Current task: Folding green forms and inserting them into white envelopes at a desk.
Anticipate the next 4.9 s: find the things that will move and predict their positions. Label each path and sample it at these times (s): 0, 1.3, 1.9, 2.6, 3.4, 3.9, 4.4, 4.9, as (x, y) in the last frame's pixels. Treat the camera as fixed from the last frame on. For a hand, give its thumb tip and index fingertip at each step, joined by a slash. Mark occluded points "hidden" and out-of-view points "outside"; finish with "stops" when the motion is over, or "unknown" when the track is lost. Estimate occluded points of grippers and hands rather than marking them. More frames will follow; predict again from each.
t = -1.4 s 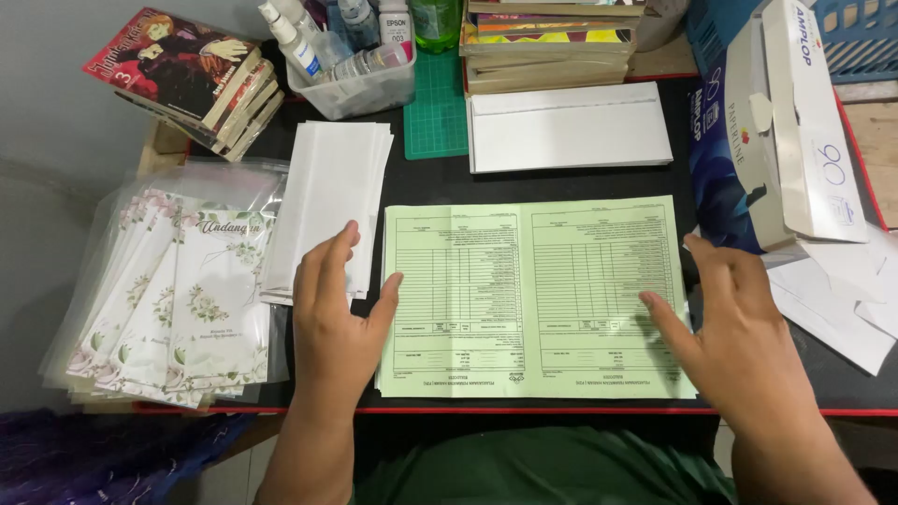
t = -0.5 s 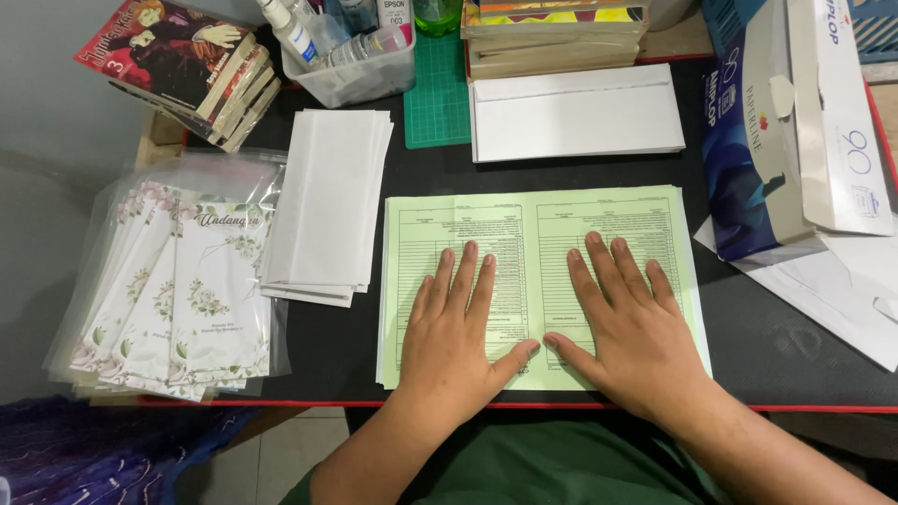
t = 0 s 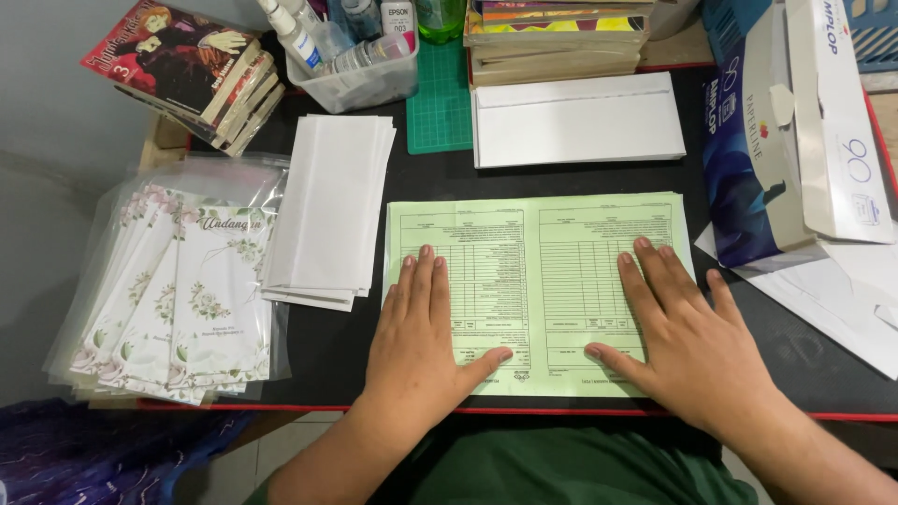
white envelope: (578, 121) (578, 121) (578, 121) (578, 121) (570, 115) (600, 118) (570, 155) (571, 131)
left hand: (508, 352)/(438, 257) (513, 324)/(427, 218) (547, 377)/(514, 271) (496, 312)/(444, 301) (504, 228)/(508, 241) (528, 236)/(513, 250) (529, 194)/(493, 146) (479, 167)/(508, 158)
right hand: (592, 352)/(624, 256) (577, 308)/(619, 216) (541, 364)/(550, 277) (604, 319)/(611, 266) (596, 160)/(570, 138) (613, 120)/(597, 122) (617, 210)/(595, 183) (601, 186)/(604, 163)

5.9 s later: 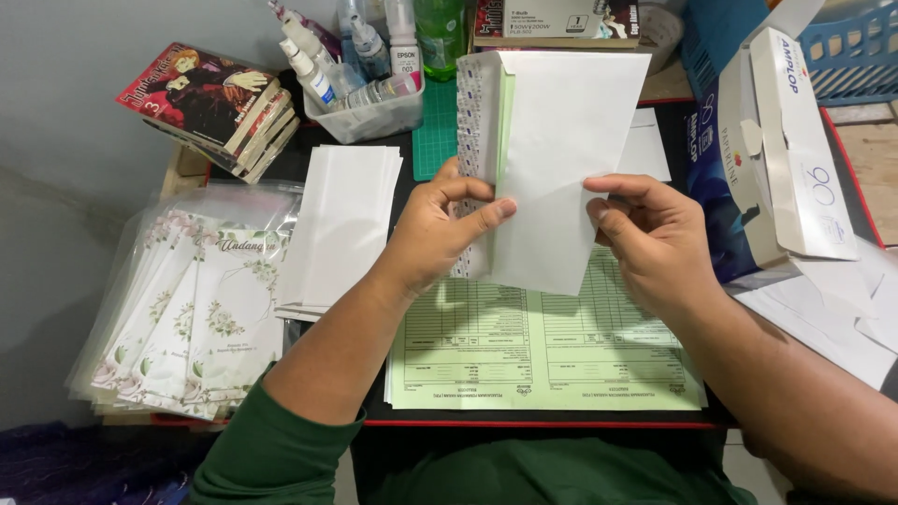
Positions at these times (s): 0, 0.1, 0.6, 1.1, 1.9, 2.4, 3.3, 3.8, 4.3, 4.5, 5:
white envelope: (558, 168) (559, 163) (610, 135) (537, 166) (336, 222) (341, 229) stops
green printed form: (505, 140) (499, 148) (516, 153) (605, 163) (614, 163) (603, 181) (565, 173) (549, 153) (535, 168) (548, 163) (570, 177)
left hand: (504, 207)/(497, 206) (503, 201)/(491, 203) (485, 191)/(481, 182) (471, 182)/(464, 153) (312, 220)/(291, 185) (516, 253)/(501, 192) (434, 164)/(447, 163) (395, 140)/(398, 133) (399, 150)/(411, 157) (380, 129)/(385, 161) (343, 177)/(340, 202)
right hand: (593, 203)/(589, 178) (595, 203)/(592, 178) (630, 198)/(590, 166) (623, 181)/(613, 176) (632, 186)/(621, 152) (579, 214)/(592, 191) (640, 209)/(641, 192) (618, 211)/(642, 155) (684, 159)/(653, 175) (719, 148)/(715, 200) (824, 150)/(816, 173)

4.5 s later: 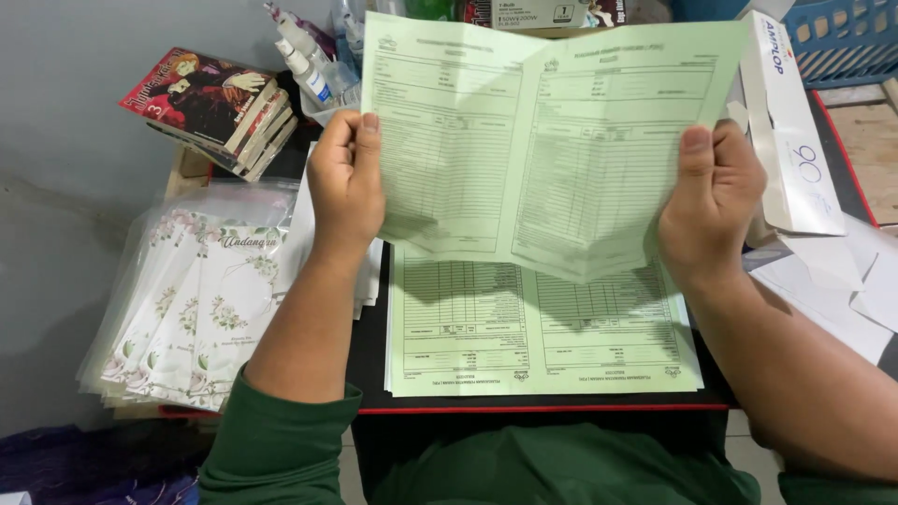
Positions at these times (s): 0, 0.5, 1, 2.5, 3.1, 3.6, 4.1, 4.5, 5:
green printed form: (533, 147) (550, 157) (539, 294) (531, 299) stops
white envelope: (562, 141) (562, 141) (562, 141) (562, 141) (562, 141) (562, 141) (562, 141) (562, 141) (554, 161)
left hand: (368, 119)/(375, 150) (331, 162)/(330, 188) (414, 303)/(389, 252) (543, 352)/(490, 268) (513, 341)/(444, 268) (538, 353)/(524, 252) (531, 351)/(448, 242) (487, 212)/(436, 163) (471, 178)/(461, 155)
right hand: (700, 127)/(699, 178) (800, 123)/(794, 147) (661, 287)/(685, 215) (549, 341)/(561, 260) (588, 323)/(603, 251) (540, 318)/(532, 246) (565, 323)/(596, 225) (568, 223)/(563, 177) (574, 162)/(563, 164)

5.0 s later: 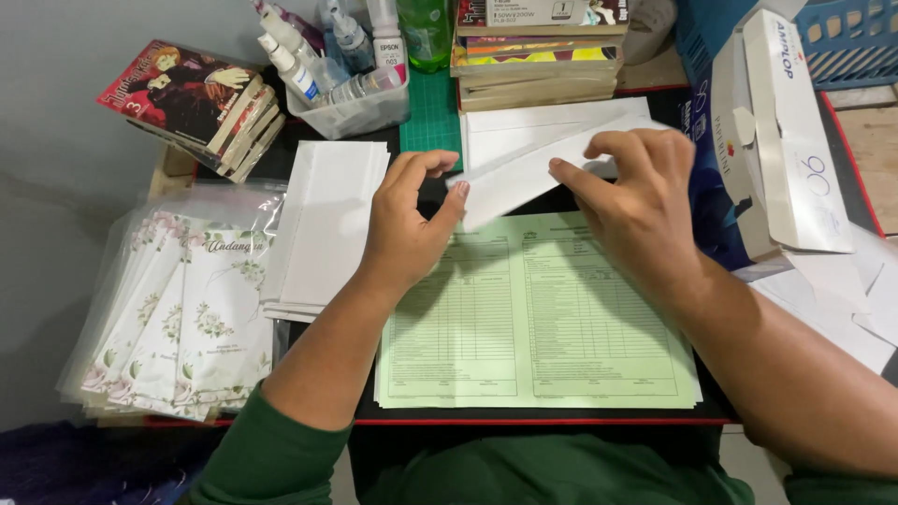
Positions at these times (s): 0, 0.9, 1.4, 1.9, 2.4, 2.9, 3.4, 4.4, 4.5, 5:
white envelope: (554, 168) (536, 174) (530, 171) (575, 139) (527, 144) (353, 192) (317, 222) stops
green printed form: hidden hidden (481, 158) (435, 139) (575, 207) (598, 205) (547, 199) (547, 172) (545, 170) (514, 188)
left hand: (467, 186)/(457, 161) (456, 209)/(476, 204) (490, 215)/(480, 215) (406, 168)/(421, 140) (479, 204)/(460, 191) (334, 192)/(306, 136) (361, 171)/(338, 136) (429, 198)/(445, 177) (425, 195)/(438, 176) (396, 188)/(401, 179)
right hand: (575, 169)/(563, 171) (584, 211)/(589, 203) (577, 205)/(573, 183) (626, 167)/(605, 151) (587, 195)/(579, 199) (613, 164)/(600, 165) (580, 196)/(576, 191) (636, 203)/(617, 195) (634, 190)/(616, 190) (607, 184)/(581, 147)

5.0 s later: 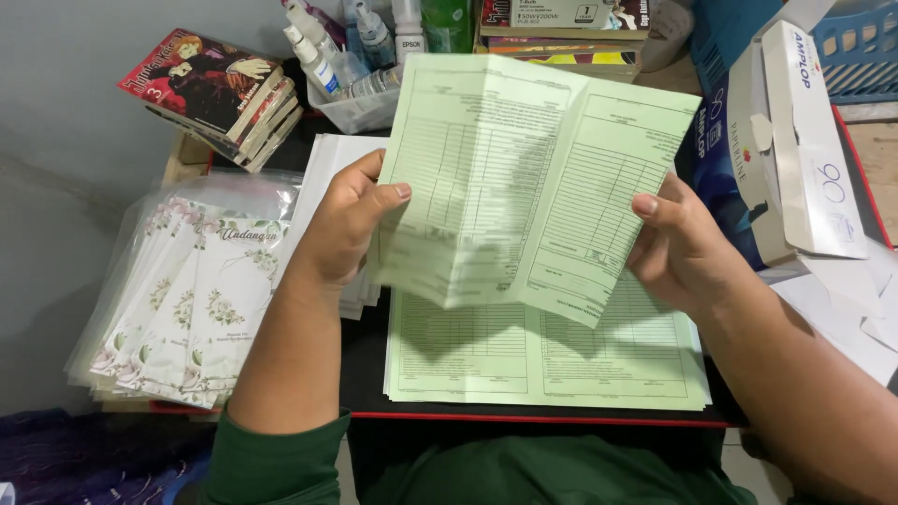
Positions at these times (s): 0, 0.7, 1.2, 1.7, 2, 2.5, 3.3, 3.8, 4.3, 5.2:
green printed form: (533, 189) (547, 168) (551, 202) (540, 315) stops
left hand: (418, 185)/(423, 176) (360, 147)/(362, 158) (365, 155)/(360, 172) (403, 275)/(386, 281) (452, 261)/(417, 241) (529, 317)/(517, 218) (531, 361)/(510, 262) (503, 381)/(457, 261) (557, 369)/(536, 262) (566, 357)/(532, 220)
right hand: (627, 188)/(600, 151) (742, 155)/(734, 185) (745, 158)/(764, 192) (656, 290)/(663, 207) (646, 262)/(693, 178) (542, 337)/(536, 250) (553, 339)/(561, 250) (579, 336)/(595, 244) (541, 343)/(544, 262) (551, 325)/(557, 238)

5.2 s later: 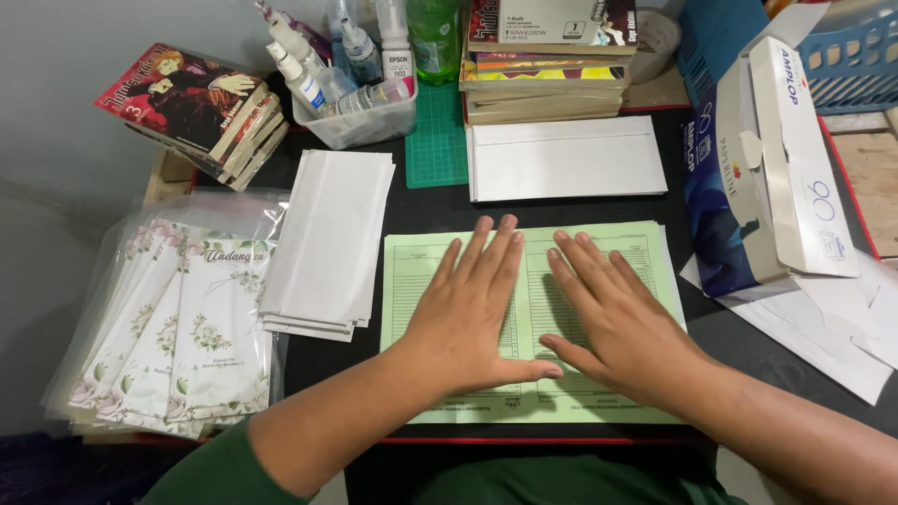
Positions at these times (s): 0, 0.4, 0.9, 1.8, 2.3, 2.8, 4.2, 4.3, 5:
white envelope: (565, 159) (565, 159) (565, 159) (565, 159) (565, 159) (565, 159) (554, 229) (540, 267) (526, 202)
left hand: (559, 373)/(521, 235) (540, 375)/(510, 256) (484, 397)/(450, 275) (508, 395)/(487, 261) (498, 313)/(482, 254) (429, 237)/(421, 209) (502, 288)/(490, 218) (514, 292)/(490, 214) (449, 237)/(478, 218)
right hand: (542, 340)/(547, 253) (539, 350)/(552, 263) (593, 351)/(611, 259) (565, 324)/(566, 245) (530, 319)/(522, 254) (562, 292)/(550, 245) (601, 224)/(567, 216) (584, 234)/(552, 229) (566, 246)/(562, 224)

